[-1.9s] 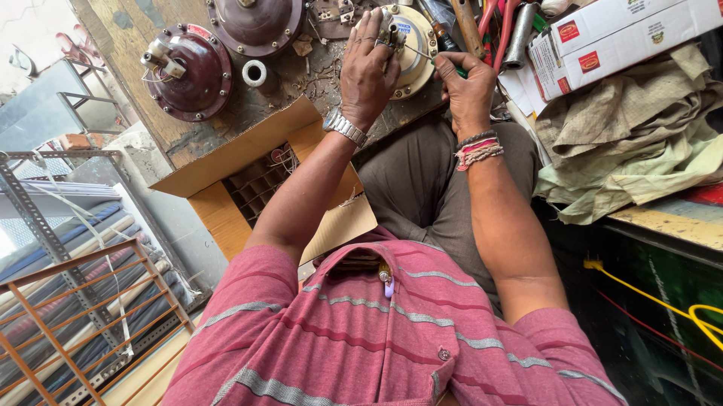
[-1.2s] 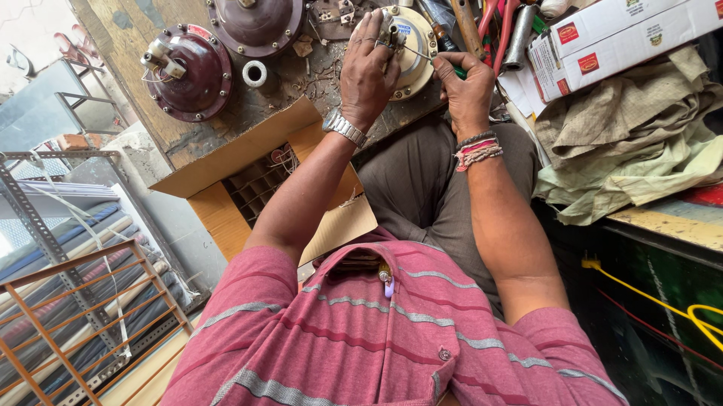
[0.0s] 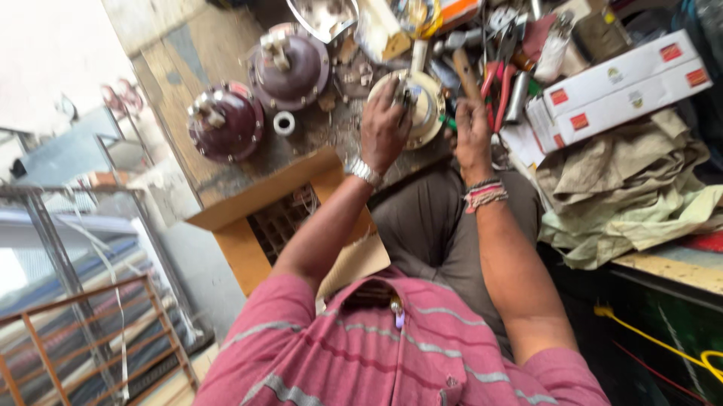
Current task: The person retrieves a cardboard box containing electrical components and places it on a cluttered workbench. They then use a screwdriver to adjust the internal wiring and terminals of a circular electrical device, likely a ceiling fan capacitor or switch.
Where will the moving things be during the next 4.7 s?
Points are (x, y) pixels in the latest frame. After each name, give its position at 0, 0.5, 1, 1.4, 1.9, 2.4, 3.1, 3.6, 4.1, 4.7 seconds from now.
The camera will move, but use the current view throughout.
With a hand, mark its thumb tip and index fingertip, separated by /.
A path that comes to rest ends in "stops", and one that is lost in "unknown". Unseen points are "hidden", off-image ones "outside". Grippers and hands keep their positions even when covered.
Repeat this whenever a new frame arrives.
green-handled screwdriver: (447, 122) (445, 117) (446, 114) (443, 115) (448, 115) (432, 116) (426, 114) (428, 114) (425, 112) (427, 108)
right hand: (457, 99)/(455, 96) (456, 102)/(453, 97) (450, 111)/(459, 90) (452, 112)/(458, 96) (441, 109)/(445, 102) (430, 110)/(434, 108) (419, 111)/(426, 105) (421, 113)/(426, 104) (422, 114)/(416, 110) (428, 111)/(423, 111)

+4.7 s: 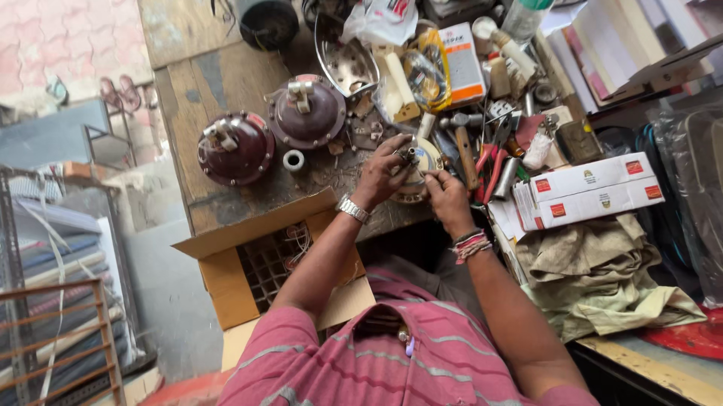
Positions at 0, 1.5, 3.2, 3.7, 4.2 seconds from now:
left hand: (414, 167)/(410, 163) (412, 171)/(410, 168) (411, 168)/(408, 163) (408, 173)/(407, 167) (382, 178)/(379, 168)

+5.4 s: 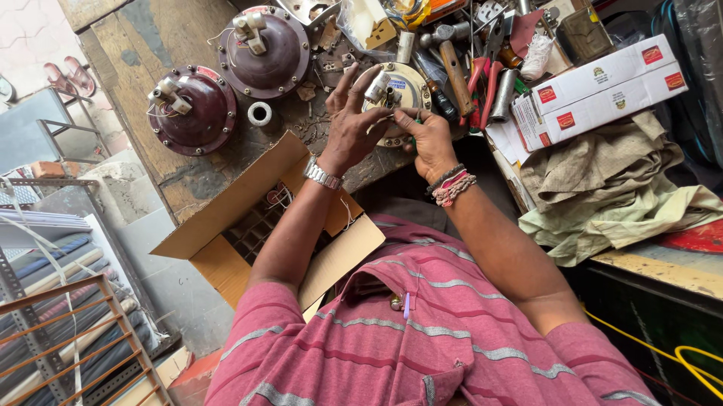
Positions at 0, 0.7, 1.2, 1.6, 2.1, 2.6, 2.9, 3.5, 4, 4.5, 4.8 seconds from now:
green-handled screwdriver: (418, 118) (426, 110) (419, 112) (419, 111) (419, 110) (425, 115) (436, 116) (427, 118) (423, 116) (420, 115) (429, 111)
left hand: (389, 123)/(390, 115) (384, 118)/(376, 115) (386, 110)/(376, 109) (390, 106)/(378, 104) (389, 107)/(380, 104) stops
right hand: (399, 114)/(397, 113) (404, 107)/(405, 105) (394, 113)/(397, 105) (393, 114)/(397, 105) (394, 113)/(397, 106) (412, 120)/(411, 96) (425, 121)/(435, 104) (420, 121)/(426, 111) (434, 112)/(444, 101) (429, 107)/(421, 113) (423, 109)/(429, 103)

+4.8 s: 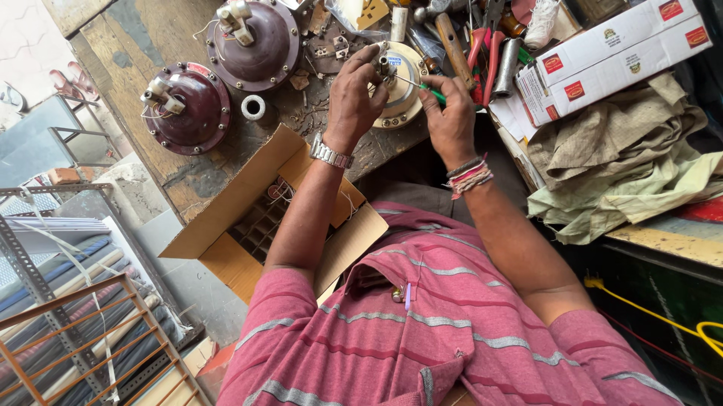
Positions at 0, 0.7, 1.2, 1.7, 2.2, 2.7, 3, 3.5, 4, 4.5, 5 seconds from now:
green-handled screwdriver: (427, 89) (411, 96) (409, 90) (417, 93) (417, 93) (411, 89) (404, 84) (420, 101) (413, 92) (410, 88) (405, 82)
left hand: (382, 82)/(377, 84) (383, 84)/(378, 85) (386, 82)/(379, 82) (383, 81)/(378, 82) (386, 81)/(379, 81) (388, 82)/(382, 80) (389, 82)/(383, 80) (386, 84)/(380, 82) (386, 85)/(381, 82) (386, 58)/(382, 45) (359, 49)/(359, 38)
right hand: (421, 87)/(427, 80) (418, 94)/(409, 95) (411, 91)/(407, 83) (410, 90)/(406, 76) (412, 85)/(408, 76) (411, 89)/(407, 79) (407, 91)/(406, 80) (416, 91)/(409, 84) (412, 93)/(408, 86) (408, 91)/(405, 82) (398, 88)/(396, 75)

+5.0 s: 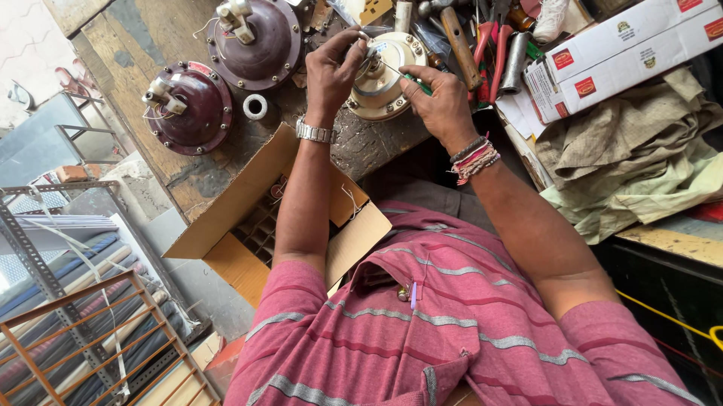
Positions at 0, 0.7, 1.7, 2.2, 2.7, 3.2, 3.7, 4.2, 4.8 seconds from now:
green-handled screwdriver: (410, 78) (404, 74) (425, 90) (427, 90) (422, 81) (419, 77) (427, 85) (425, 85) (425, 91)
cream round electrical device: (382, 77) (381, 78) (395, 80) stops
left hand: (362, 43)/(363, 32) (360, 45)/(361, 34) (391, 64)/(386, 50) stops
right hand: (402, 83)/(401, 70) (395, 74)/(394, 67) (417, 84)/(408, 82) (422, 79)/(412, 72) (421, 79)/(413, 68) (414, 78)/(412, 70) (420, 88)/(417, 77) (421, 86)/(416, 80) (414, 92)/(413, 82)

